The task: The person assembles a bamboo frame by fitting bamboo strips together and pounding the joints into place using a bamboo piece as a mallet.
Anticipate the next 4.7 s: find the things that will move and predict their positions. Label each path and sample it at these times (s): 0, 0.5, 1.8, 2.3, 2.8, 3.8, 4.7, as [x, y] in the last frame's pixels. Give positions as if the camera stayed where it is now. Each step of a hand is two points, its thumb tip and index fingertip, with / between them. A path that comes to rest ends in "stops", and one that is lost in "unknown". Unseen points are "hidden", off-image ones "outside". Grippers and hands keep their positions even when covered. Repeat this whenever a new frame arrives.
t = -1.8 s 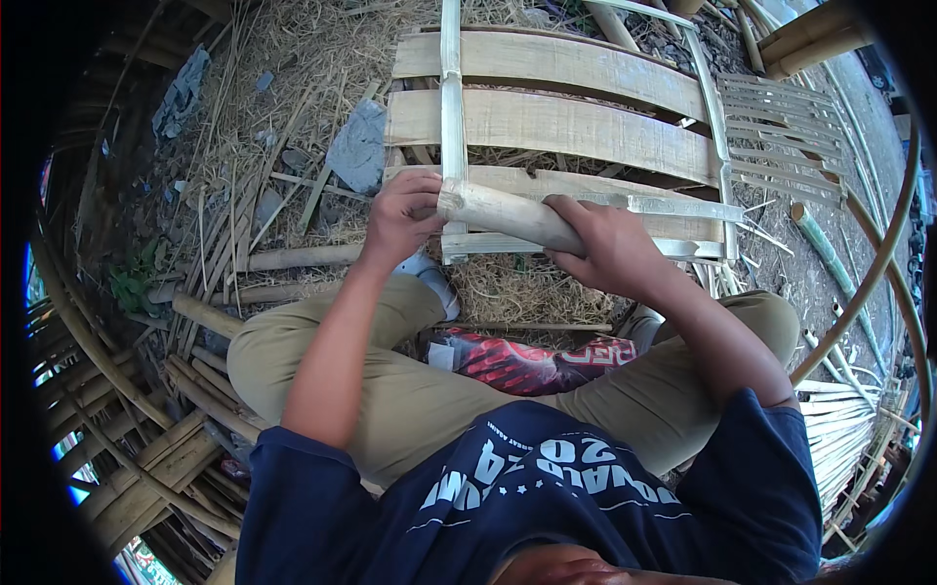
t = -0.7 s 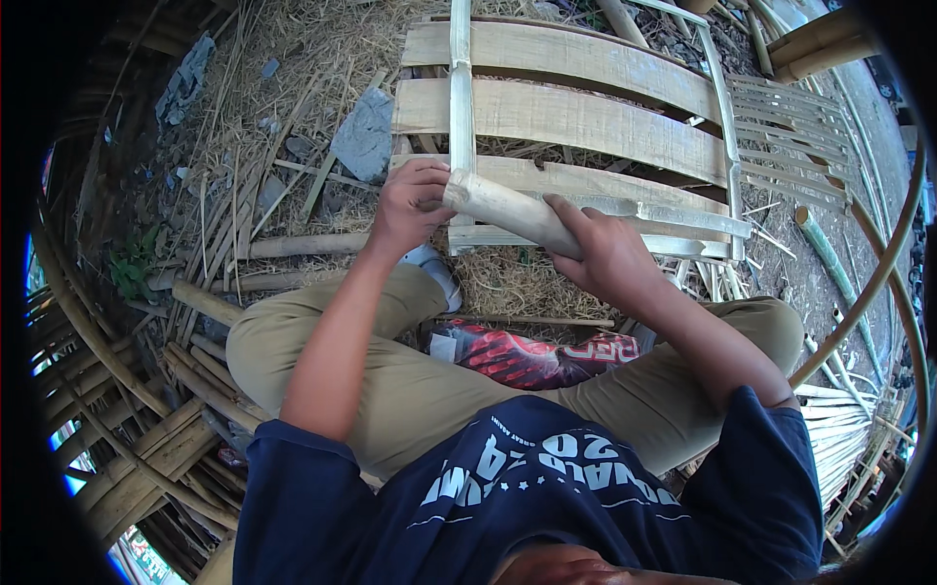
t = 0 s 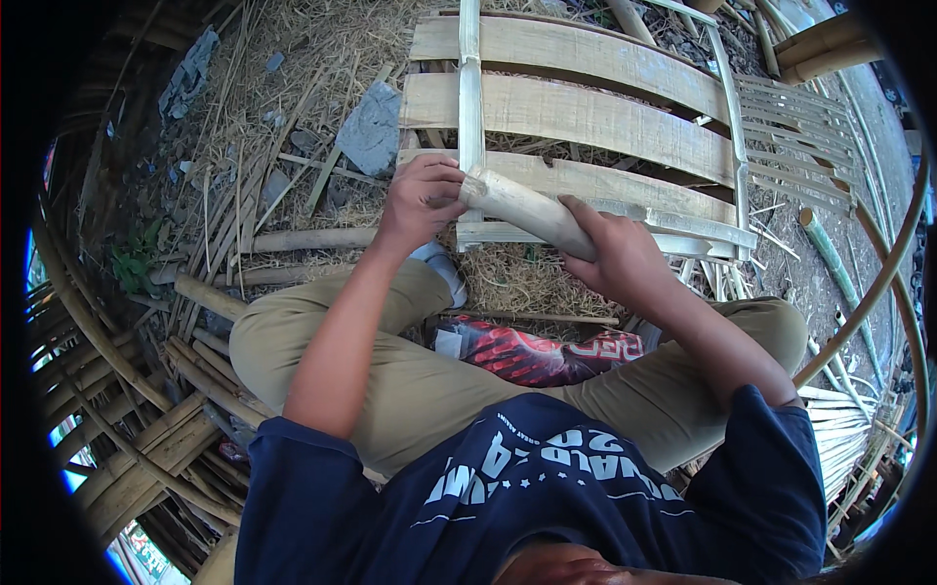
short thick bamboo mallet: [540, 216] [538, 216] [540, 218] [541, 216] [539, 215] [593, 172] [603, 188]
right hand: [568, 258]/[565, 193] [565, 259]/[562, 196] [577, 263]/[566, 207] [574, 258]/[573, 202] [567, 266]/[570, 213] [620, 218]/[633, 189] [632, 228]/[641, 194]

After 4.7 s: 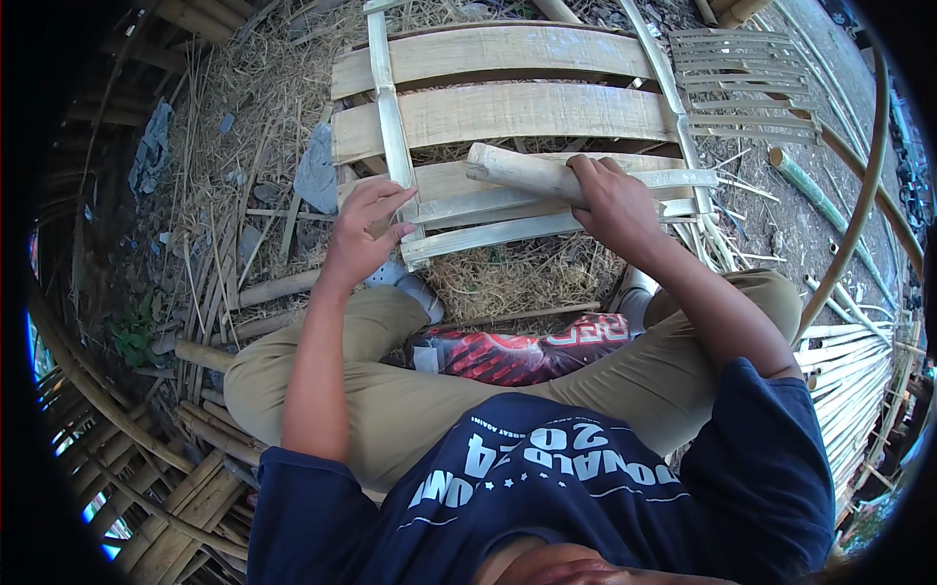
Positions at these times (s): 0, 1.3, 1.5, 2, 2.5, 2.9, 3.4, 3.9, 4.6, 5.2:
short thick bamboo mallet: [540, 175] [537, 177] [538, 176] [500, 191] [490, 211] [488, 215] [498, 192] [488, 189] [477, 205] [480, 200]
left hand: [413, 226]/[413, 197] [418, 225]/[419, 209] [419, 220]/[417, 204] [422, 221]/[418, 213] [423, 228]/[413, 216] [421, 228]/[417, 214] [419, 221]/[416, 210] [414, 222]/[412, 210] [411, 228]/[398, 222] [421, 223]/[401, 223]
right hand: [579, 208]/[579, 172] [582, 205]/[576, 168] [583, 204]/[577, 168] [535, 221]/[535, 176] [534, 246]/[525, 198] [531, 251]/[522, 202] [537, 223]/[533, 185] [525, 224]/[521, 182] [516, 239]/[504, 189] [522, 234]/[512, 187]

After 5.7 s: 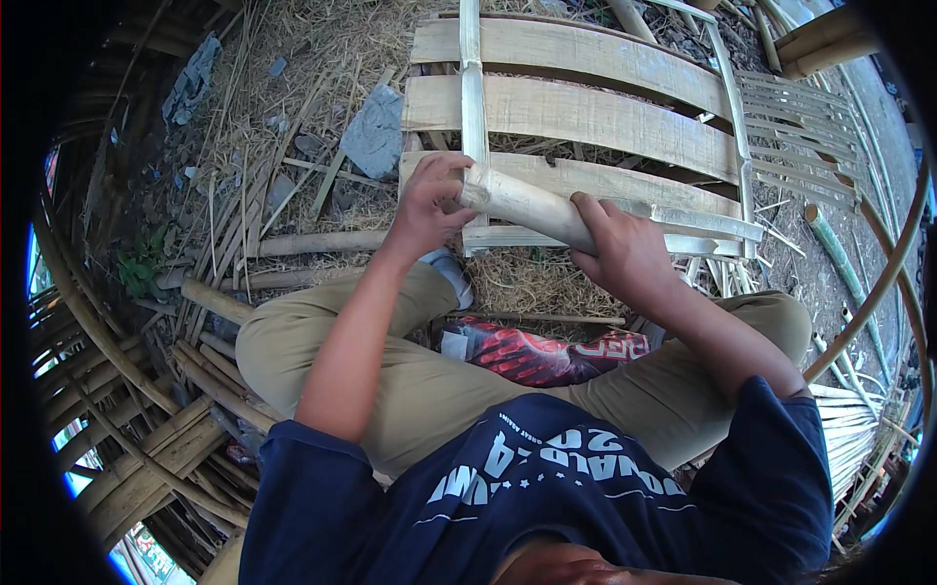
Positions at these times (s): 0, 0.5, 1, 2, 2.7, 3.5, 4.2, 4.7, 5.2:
short thick bamboo mallet: [542, 211] [544, 215] [541, 217] [536, 230] [541, 216] [540, 222] [544, 223] [536, 226] [537, 216]
right hand: [581, 255]/[578, 203] [574, 256]/[579, 207] [567, 253]/[579, 211] [556, 270]/[568, 226] [555, 267]/[572, 225] [555, 268]/[573, 225] [559, 267]/[576, 227] [554, 269]/[571, 230] [547, 259]/[568, 222]

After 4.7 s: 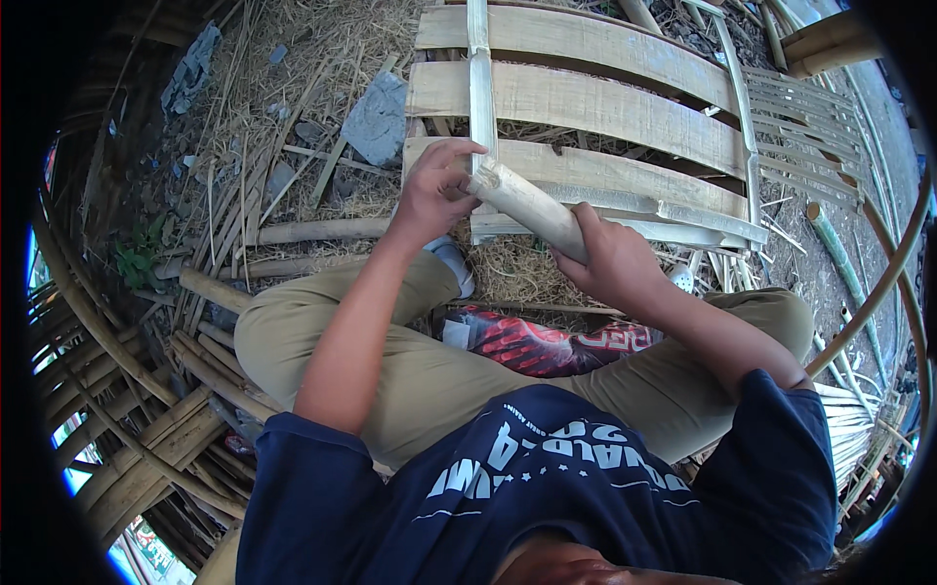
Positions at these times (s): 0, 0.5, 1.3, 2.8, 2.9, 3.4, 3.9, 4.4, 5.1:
short thick bamboo mallet: [540, 214] [542, 204] [534, 218] [533, 214] [535, 215] [533, 223] [577, 164] [614, 168] [609, 168]
right hand: [559, 258]/[576, 219] [552, 247]/[574, 210] [553, 261]/[567, 219] [553, 259]/[570, 219] [552, 261]/[570, 220] [555, 264]/[572, 225] [596, 209]/[618, 175] [624, 207]/[646, 176] [631, 204]/[644, 170]

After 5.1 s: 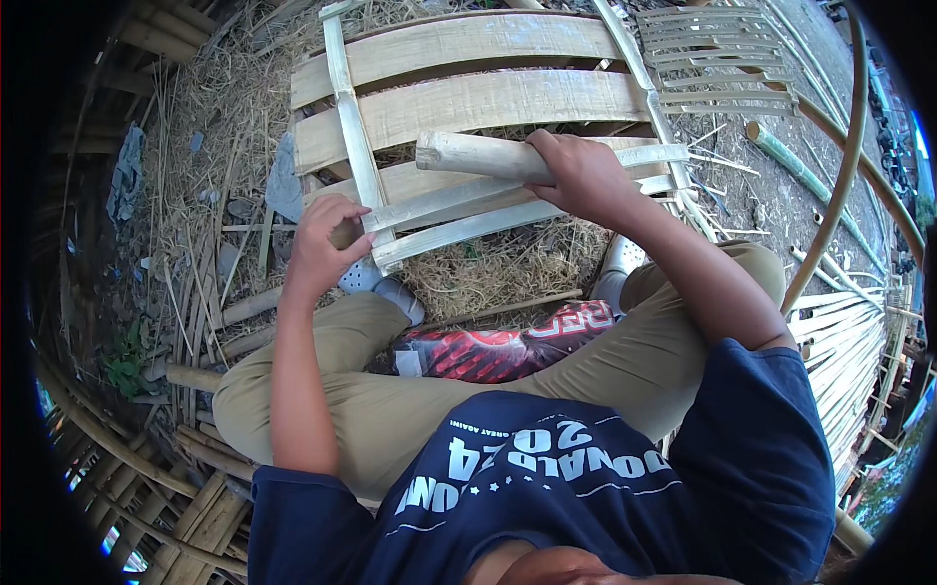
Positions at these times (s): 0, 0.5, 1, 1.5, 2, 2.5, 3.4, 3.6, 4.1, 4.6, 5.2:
short thick bamboo mallet: [501, 159] [505, 154] [502, 152] [461, 176] [449, 215] [448, 189] [449, 195] [445, 201] stops
left hand: [369, 236]/[363, 213] [374, 233]/[365, 211] [378, 230]/[368, 210] [380, 234]/[367, 215] [384, 233]/[370, 213] stops
right hand: [534, 187]/[537, 149] [538, 177]/[537, 142] [538, 174]/[533, 136] [494, 217]/[496, 176] [481, 247]/[485, 215] [476, 238]/[483, 210] [480, 239]/[484, 198] [479, 240]/[480, 200] [479, 241]/[478, 199] [485, 240]/[484, 199] [488, 240]/[485, 199]

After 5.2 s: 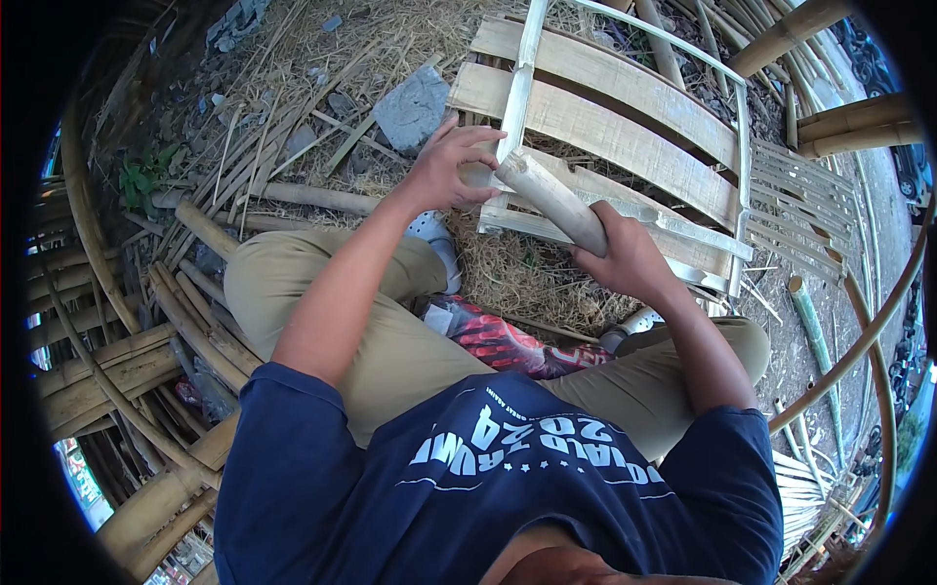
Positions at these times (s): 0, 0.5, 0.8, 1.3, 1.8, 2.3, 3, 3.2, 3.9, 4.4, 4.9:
short thick bamboo mallet: [559, 205] [559, 206] [561, 201] [557, 209] [580, 186] [576, 190] [576, 192] [562, 201] [561, 196] [568, 195] [568, 189]
left hand: [491, 193]/[491, 168] [492, 192]/[491, 167] [492, 193]/[491, 172] [490, 192]/[489, 170] [488, 189]/[491, 170] [483, 197]/[486, 178] [484, 200]/[483, 184] [484, 200]/[480, 183] [485, 201]/[478, 181] [539, 278]/[539, 253] [546, 238]/[561, 210]
right hand: [577, 252]/[589, 220] [574, 253]/[588, 221] [580, 252]/[597, 221] [575, 254]/[589, 228] [592, 227]/[610, 198] [590, 233]/[609, 211] [590, 234]/[608, 209] [576, 243]/[594, 214] [569, 243]/[588, 217] [573, 239]/[590, 212] [584, 235]/[594, 201]

